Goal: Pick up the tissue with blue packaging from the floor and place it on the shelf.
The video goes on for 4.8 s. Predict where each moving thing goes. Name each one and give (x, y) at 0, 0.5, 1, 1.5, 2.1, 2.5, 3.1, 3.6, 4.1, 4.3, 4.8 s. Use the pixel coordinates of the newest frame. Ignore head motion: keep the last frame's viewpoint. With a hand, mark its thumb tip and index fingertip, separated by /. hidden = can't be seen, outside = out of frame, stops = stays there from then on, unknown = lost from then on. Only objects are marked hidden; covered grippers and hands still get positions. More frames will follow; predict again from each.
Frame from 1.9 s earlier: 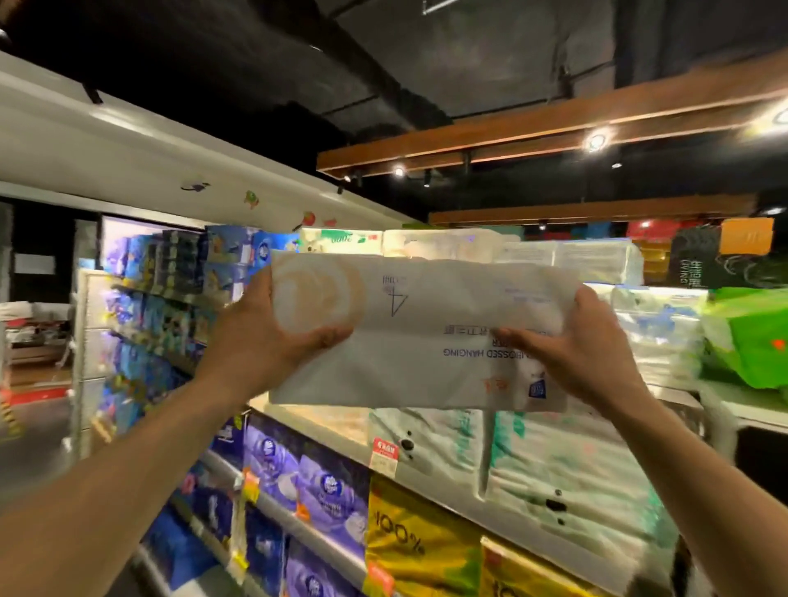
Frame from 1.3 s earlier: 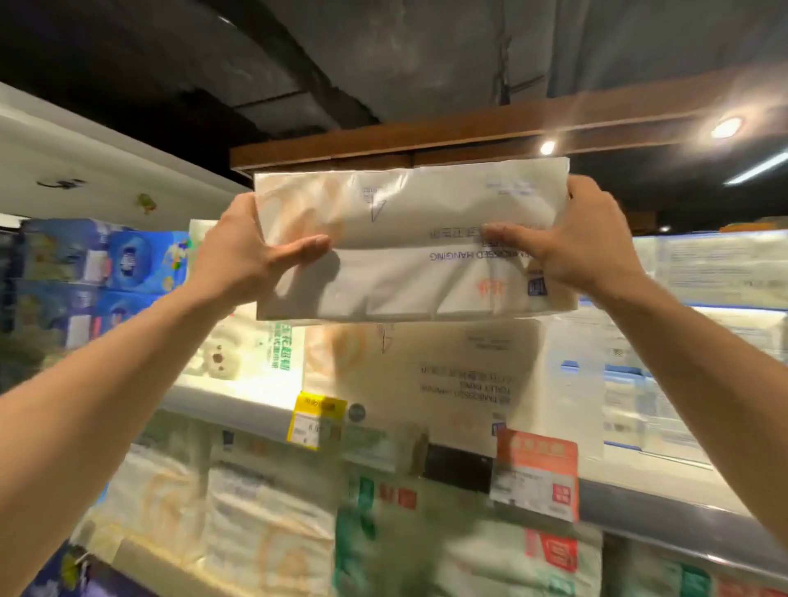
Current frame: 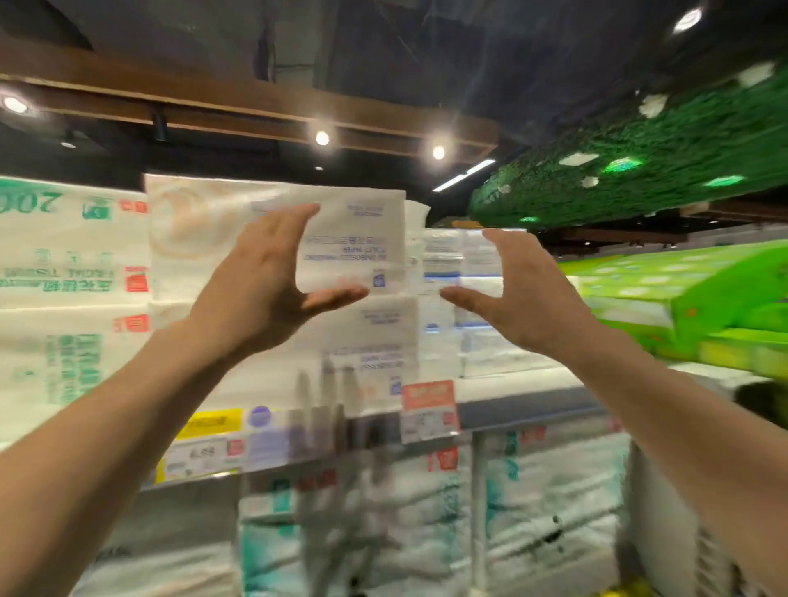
left hand: (362, 289)/(318, 208) outside unknown
right hand: (440, 287)/(482, 232) outside unknown

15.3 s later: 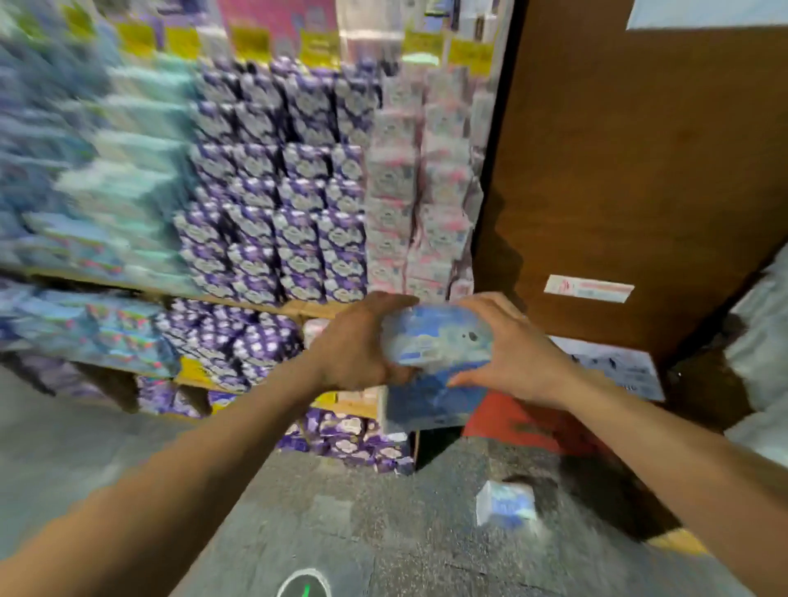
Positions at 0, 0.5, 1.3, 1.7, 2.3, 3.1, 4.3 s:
blue koala tissue pack: (433, 366) (79, 535) hidden hidden hidden hidden hidden
left hand: (418, 377)/(414, 302) outside unknown
right hand: (450, 385)/(453, 306) outside unknown

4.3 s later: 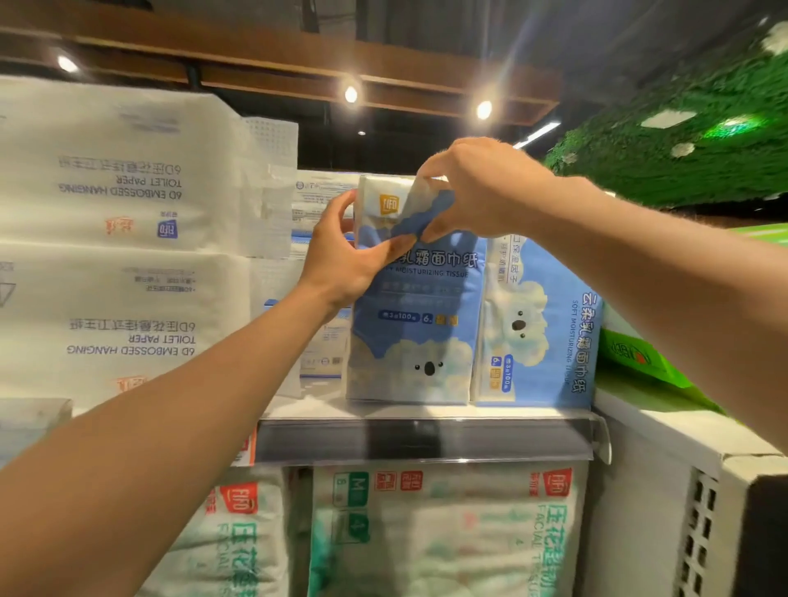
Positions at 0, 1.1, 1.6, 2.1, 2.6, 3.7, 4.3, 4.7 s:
left hand: (408, 236)/(366, 194) (442, 334)/(335, 254) unknown
right hand: (420, 249)/(428, 198) (522, 368)/(539, 214) unknown

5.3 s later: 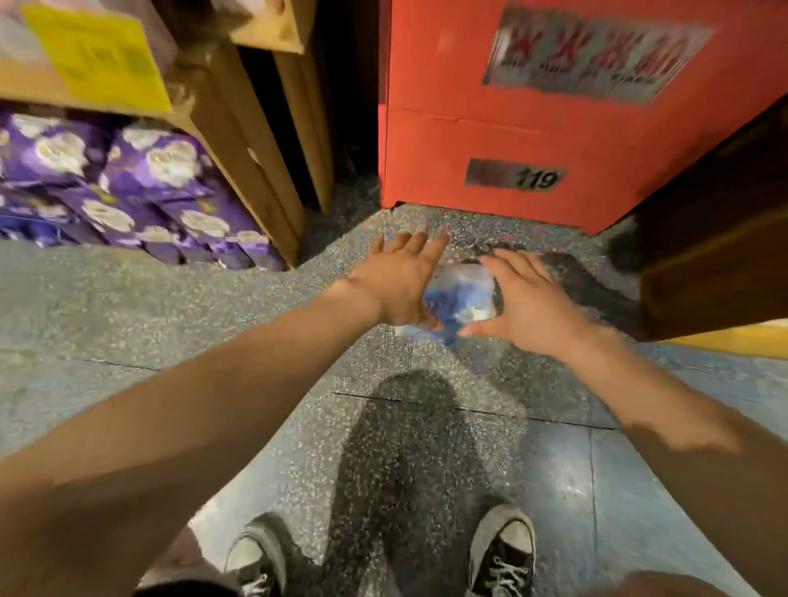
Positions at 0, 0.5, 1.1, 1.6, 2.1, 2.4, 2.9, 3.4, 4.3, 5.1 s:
blue koala tissue pack: (456, 299) (445, 305) (414, 42) hidden hidden hidden hidden hidden hidden hidden
left hand: (443, 329)/(441, 233) (428, 320)/(437, 262) unknown
right hand: (458, 336)/(483, 256) (448, 322)/(458, 265) unknown

